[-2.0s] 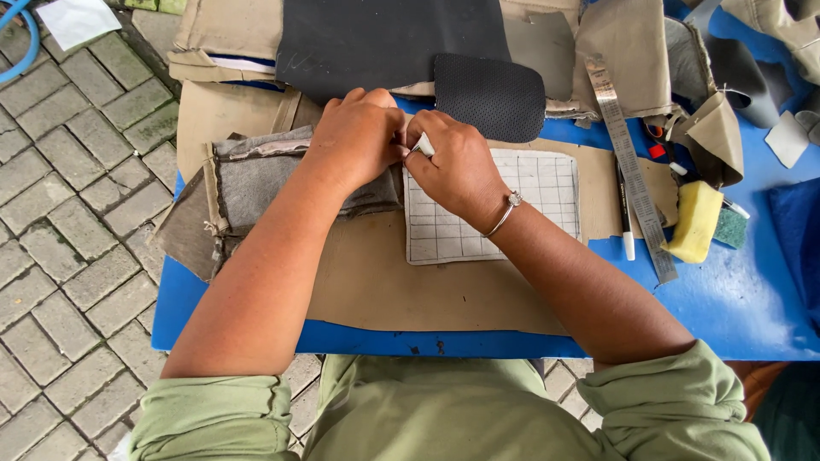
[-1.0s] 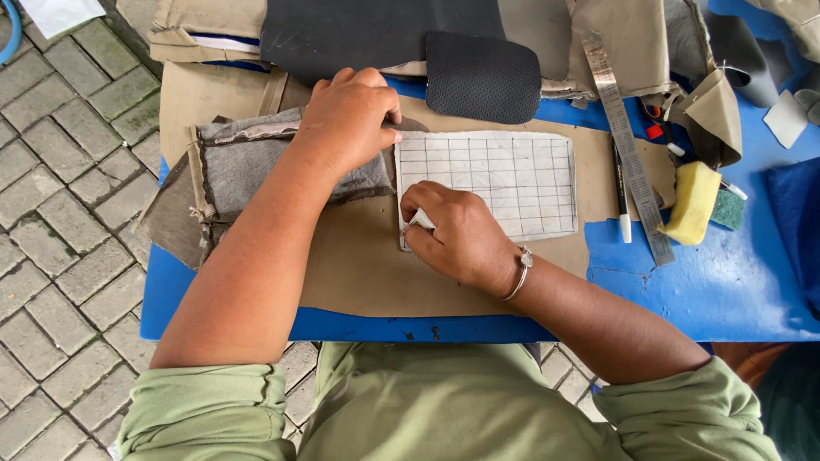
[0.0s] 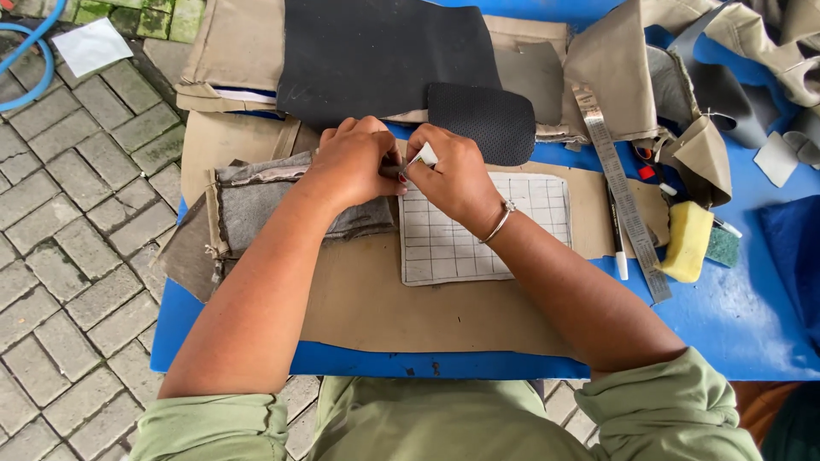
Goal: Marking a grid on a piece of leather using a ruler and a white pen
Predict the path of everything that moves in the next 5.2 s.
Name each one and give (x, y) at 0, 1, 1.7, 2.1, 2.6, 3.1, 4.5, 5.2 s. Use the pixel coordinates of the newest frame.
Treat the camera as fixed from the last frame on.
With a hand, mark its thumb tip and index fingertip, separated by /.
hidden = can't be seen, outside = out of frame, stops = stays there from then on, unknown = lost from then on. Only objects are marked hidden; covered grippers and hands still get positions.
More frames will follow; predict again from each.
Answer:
small white tube with red tip: (422, 158) (491, 161) (545, 165) (570, 167) (597, 172) (437, 170) (540, 176) (604, 177)
left hand: (406, 193)/(391, 167) (405, 190)/(408, 177) stops
right hand: (416, 163)/(409, 157) (487, 162)/(481, 157) (536, 172)/(535, 166) (561, 174)/(557, 168) (586, 179)/(583, 171) (426, 174)/(421, 165) (531, 180)/(530, 172) (586, 185)/(586, 178)

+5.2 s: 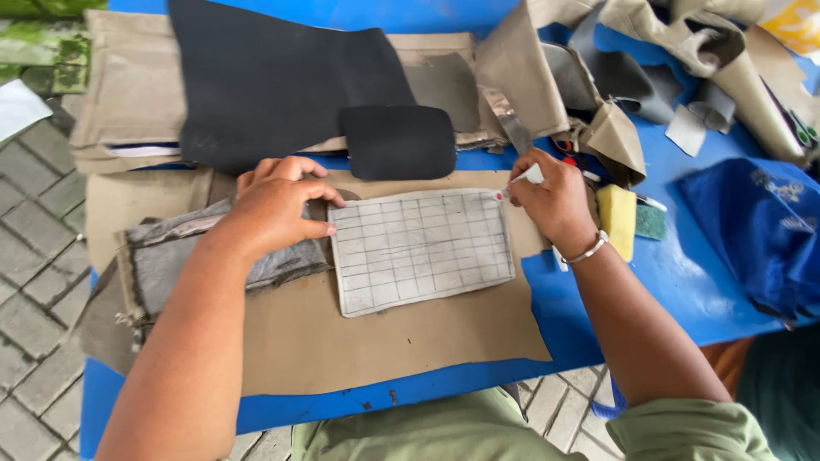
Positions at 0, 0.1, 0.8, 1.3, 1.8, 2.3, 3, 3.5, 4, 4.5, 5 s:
small white tube with red tip: (525, 178) (520, 180) (354, 212) (414, 201) (465, 196) (511, 194) (373, 219) (373, 218) (434, 211) (488, 203) (526, 198)
right hand: (511, 188)/(510, 181) (512, 187)/(509, 179) (352, 217)/(342, 210) (411, 207)/(403, 204) (458, 204)/(452, 198) (505, 199)/(497, 193) (359, 230)/(355, 223) (369, 223)/(359, 220) (431, 219)/(421, 216) (483, 210)/(475, 204) (514, 206)/(511, 197)

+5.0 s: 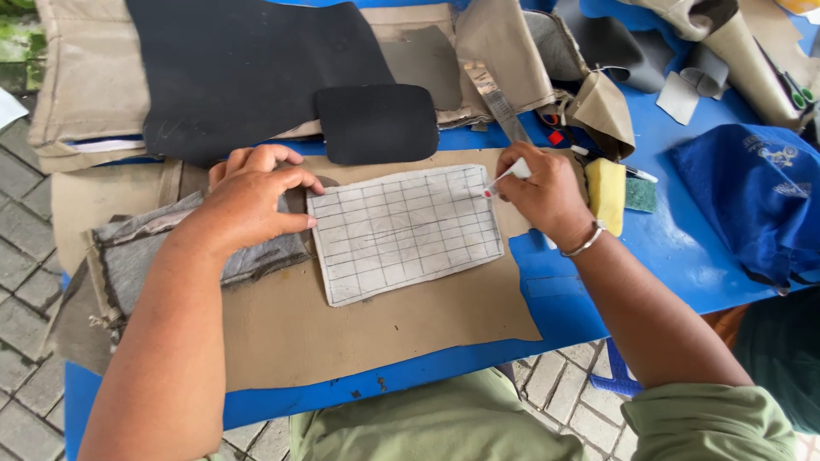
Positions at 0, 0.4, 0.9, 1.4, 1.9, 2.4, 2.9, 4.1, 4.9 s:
small white tube with red tip: (512, 173) (409, 204) (340, 223) (413, 203) (477, 194) (521, 185) (356, 232) (485, 201) (514, 190)
right hand: (500, 182)/(497, 173) (396, 215)/(389, 208) (336, 228)/(326, 225) (410, 213)/(399, 210) (469, 200)/(464, 194) (509, 191)/(507, 183) (344, 240)/(335, 231) (471, 210)/(469, 201) (497, 199)/(493, 192)

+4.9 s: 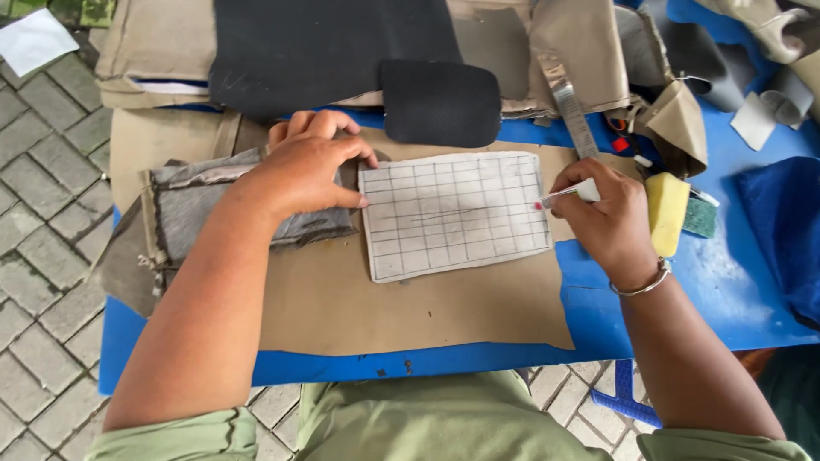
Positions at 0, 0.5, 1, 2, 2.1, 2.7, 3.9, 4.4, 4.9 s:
small white tube with red tip: (575, 192) (392, 227) (446, 219) (585, 207) (589, 205) (395, 243) (545, 219) (583, 213) (399, 270)
left hand: (368, 207)/(366, 164) (378, 240)/(366, 167) (376, 239)/(366, 167) (370, 236)/(366, 168) (371, 234)/(366, 166) (371, 240)/(362, 170) stops
right hand: (555, 199)/(553, 190) (386, 230)/(375, 225) (438, 224)/(432, 219) (566, 210)/(567, 202) (575, 207)/(575, 202) (386, 247)/(376, 243) (532, 225)/(530, 219) (568, 216)/(570, 212) (390, 275)/(383, 271)

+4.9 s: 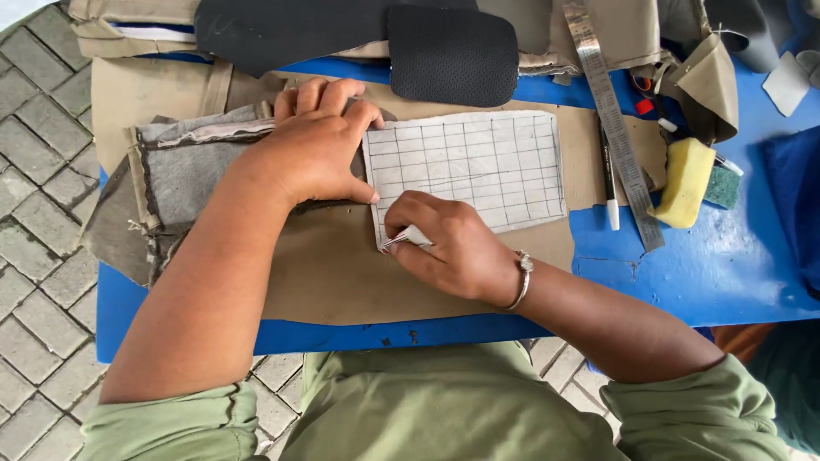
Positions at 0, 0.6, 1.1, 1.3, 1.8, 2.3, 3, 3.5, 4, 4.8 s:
small white tube with red tip: (409, 237) (420, 239) (458, 230) (449, 229) (450, 226) (506, 225) (531, 216) (555, 212) (609, 206) (501, 107)
left hand: (372, 205)/(373, 132) (390, 211)/(419, 128) (405, 254)/(443, 164) (398, 246)/(445, 168) (405, 231)/(448, 181) (393, 226)/(449, 182) (403, 240)/(452, 175) (399, 239)/(451, 174) (398, 238)/(451, 175) (446, 205)/(445, 149)
right hand: (399, 242)/(391, 238) (408, 246)/(407, 234) (452, 235)/(448, 224) (442, 239)/(438, 219) (443, 233)/(441, 220) (494, 226)/(496, 220) (511, 219)/(517, 216) (533, 213)/(542, 210) (590, 206)/(592, 204) (487, 113)/(488, 101)

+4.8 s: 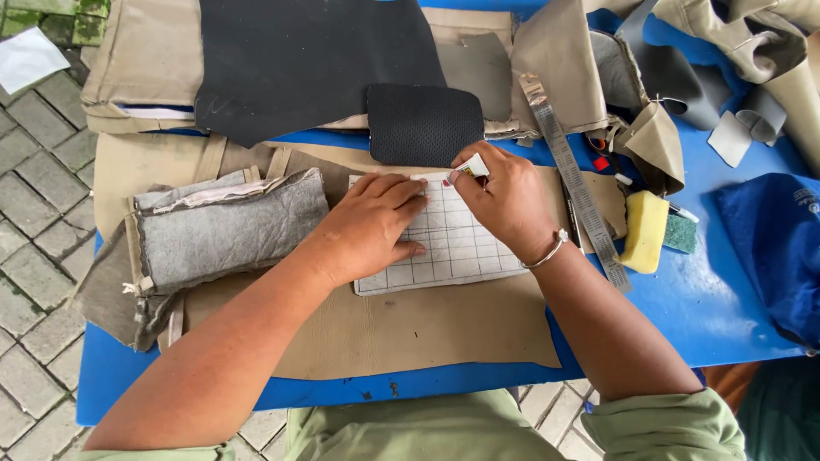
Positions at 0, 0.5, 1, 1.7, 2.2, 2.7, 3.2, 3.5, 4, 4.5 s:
small white tube with red tip: (469, 168) (464, 200) (467, 246) (498, 170) (498, 216) (534, 198) (520, 181) (520, 208) (553, 169) (537, 192)
left hand: (424, 256)/(422, 204) (424, 253)/(422, 204) (424, 257)/(422, 204) (422, 252)/(429, 209) (418, 252)/(427, 209) (420, 252)/(430, 212) (477, 246)/(479, 197) (483, 240)/(479, 194) (492, 226)/(500, 191) (499, 229)/(502, 184)
right hand: (456, 174)/(457, 163) (455, 206)/(453, 200) (460, 252)/(454, 247) (487, 173)/(485, 165) (492, 222)/(485, 218) (521, 209)/(512, 199) (509, 187)/(509, 182) (511, 214)/(510, 210) (539, 179)/(540, 170) (536, 203)/(525, 204)

